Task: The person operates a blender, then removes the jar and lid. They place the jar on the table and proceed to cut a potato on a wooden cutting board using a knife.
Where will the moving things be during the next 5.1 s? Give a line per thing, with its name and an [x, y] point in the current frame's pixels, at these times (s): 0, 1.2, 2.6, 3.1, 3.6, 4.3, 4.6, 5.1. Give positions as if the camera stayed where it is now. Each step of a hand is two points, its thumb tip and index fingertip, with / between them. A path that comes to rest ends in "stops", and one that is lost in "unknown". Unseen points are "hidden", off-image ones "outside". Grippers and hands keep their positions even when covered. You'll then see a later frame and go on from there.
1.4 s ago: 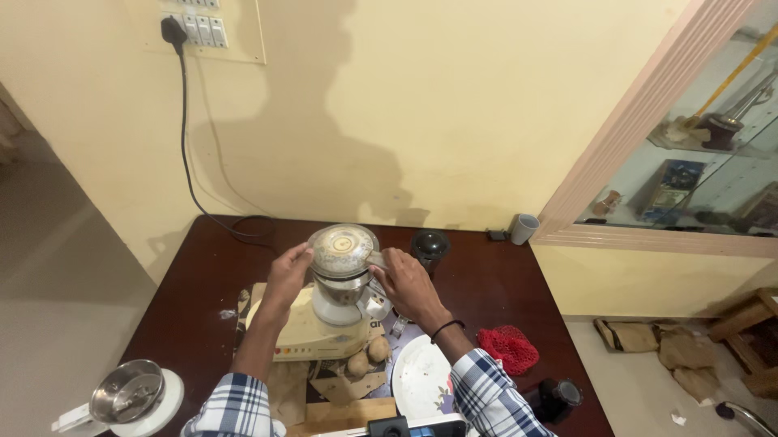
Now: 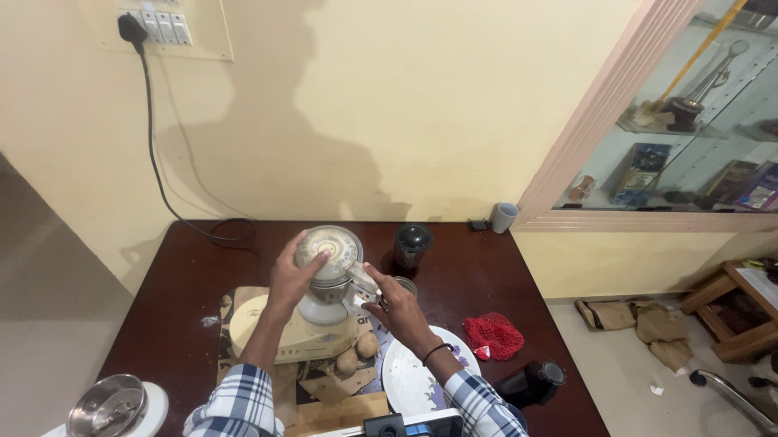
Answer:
left hand: [327, 254]/[307, 233] [326, 255]/[307, 237] [370, 272]/[354, 255] [375, 272]/[358, 251] [373, 273]/[362, 268] [367, 268]/[360, 260] [347, 252]/[325, 220] [301, 240]/[298, 242]
right hand: [364, 309]/[367, 263] [365, 299]/[367, 270] [372, 290]/[364, 281] [374, 289]/[364, 283] [372, 291]/[362, 287] [372, 279]/[363, 274] [353, 285]/[359, 272] [353, 285]/[361, 268]

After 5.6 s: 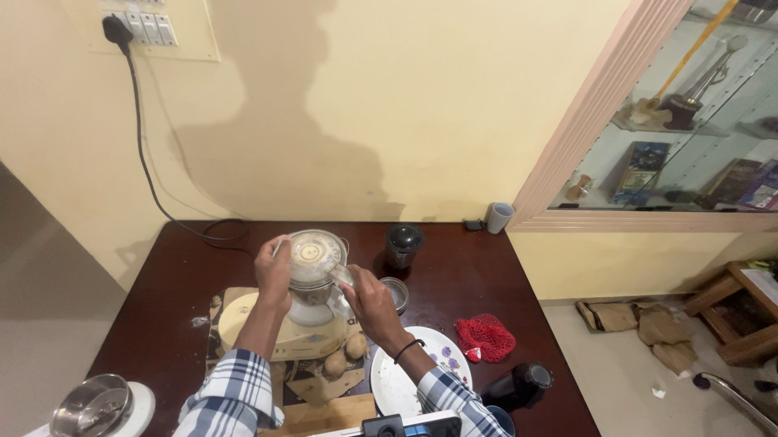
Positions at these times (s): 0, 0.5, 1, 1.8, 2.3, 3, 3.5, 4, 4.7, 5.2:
right hand: [341, 286]/[349, 267] [337, 287]/[347, 270] [340, 283]/[349, 271] [342, 284]/[355, 272] [345, 281]/[354, 269] [342, 281]/[350, 253] [341, 282]/[344, 256] [346, 299]/[347, 258] [360, 270]/[350, 275] [357, 274]/[352, 271]

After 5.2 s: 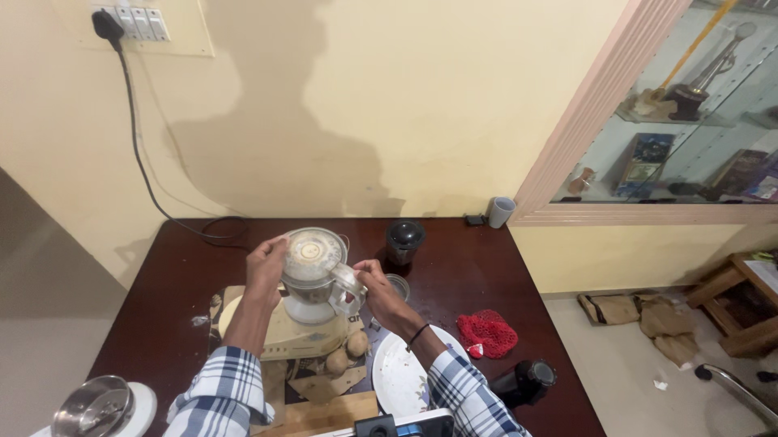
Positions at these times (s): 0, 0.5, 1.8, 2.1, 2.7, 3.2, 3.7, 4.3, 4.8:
left hand: [286, 240]/[289, 240] [290, 239]/[289, 234] [322, 233]/[317, 225] [352, 249]/[325, 231] [350, 257]/[336, 230] [338, 247]/[335, 230] [323, 247]/[321, 225] [269, 276]/[261, 261] [250, 354]/[243, 347]
right hand: [358, 273]/[353, 270] [362, 273]/[360, 272] [362, 285]/[349, 275] [366, 284]/[353, 277] [365, 278]/[350, 276] [359, 272]/[352, 277] [362, 272]/[355, 271] [320, 261]/[321, 228] [300, 278]/[299, 243]

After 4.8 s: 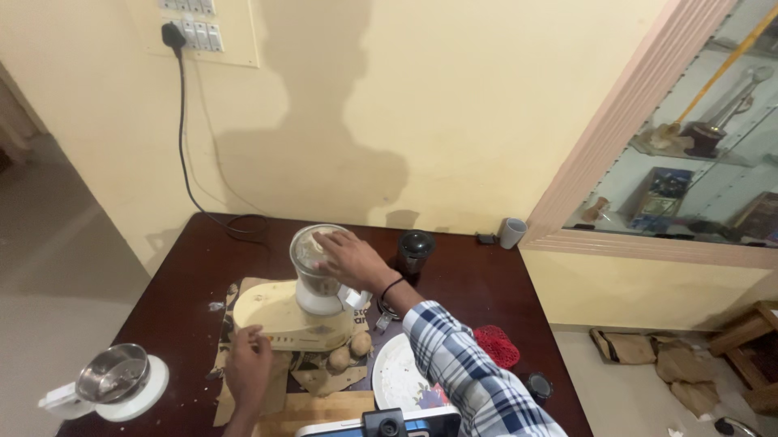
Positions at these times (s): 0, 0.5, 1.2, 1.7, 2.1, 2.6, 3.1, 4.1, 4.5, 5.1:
left hand: [263, 337]/[257, 330] [276, 365]/[274, 368] [292, 376]/[275, 344] [293, 377]/[278, 338] [294, 377]/[278, 336] [295, 374]/[281, 336] [295, 376]/[279, 338] [292, 371]/[274, 340] [276, 362]/[273, 360] [266, 363]/[264, 359]
right hand: [315, 266]/[317, 236] [317, 272]/[313, 239] [314, 283]/[316, 241] [322, 265]/[317, 245] [328, 262]/[318, 245] [325, 262]/[316, 245] [324, 261]/[314, 248] [330, 262]/[314, 243] stops

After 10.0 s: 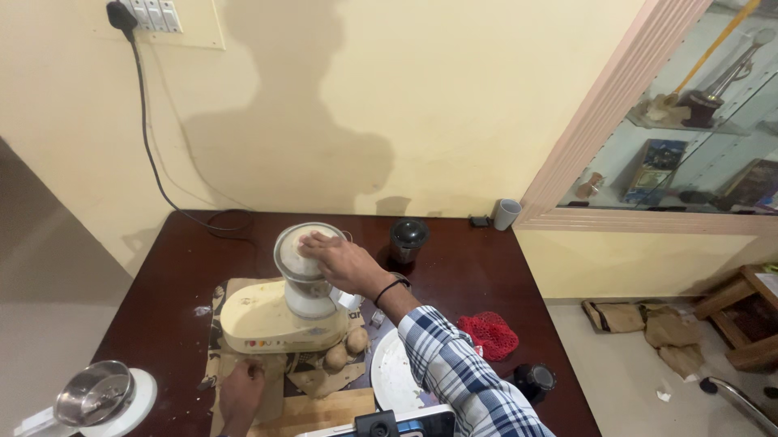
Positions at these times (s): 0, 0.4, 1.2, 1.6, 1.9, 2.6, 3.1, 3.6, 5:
left hand: [260, 368]/[257, 364] [259, 367]/[257, 363] [261, 375]/[254, 358] [274, 383]/[256, 350] [272, 374]/[248, 341] [272, 371]/[250, 337] [277, 367]/[251, 339] stops

